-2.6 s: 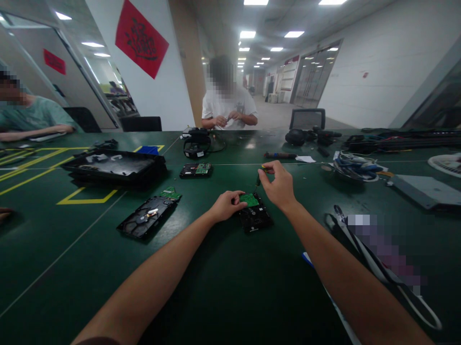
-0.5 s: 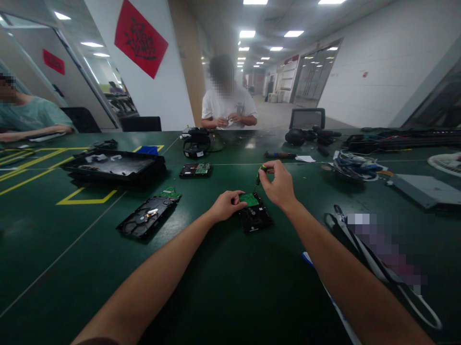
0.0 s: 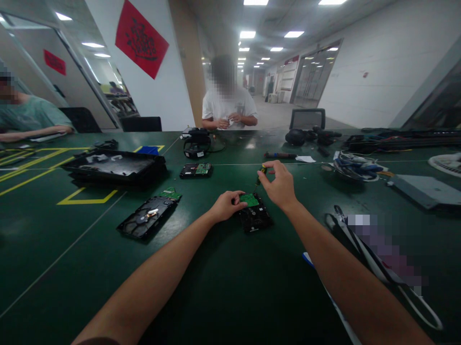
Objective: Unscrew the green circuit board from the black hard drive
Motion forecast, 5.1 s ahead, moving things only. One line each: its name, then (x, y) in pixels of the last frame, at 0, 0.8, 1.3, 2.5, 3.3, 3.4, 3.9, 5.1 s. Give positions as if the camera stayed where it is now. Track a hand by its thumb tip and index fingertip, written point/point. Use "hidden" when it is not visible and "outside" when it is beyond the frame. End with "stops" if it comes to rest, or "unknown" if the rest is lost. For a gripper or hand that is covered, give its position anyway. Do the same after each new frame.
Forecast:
right hand: (261, 171)/(264, 167) (265, 164)/(262, 167) (261, 167)/(259, 170) (260, 168)/(254, 173) (259, 168)/(253, 172) (258, 169)/(254, 173) (262, 169)/(257, 171) (261, 167)/(262, 173)

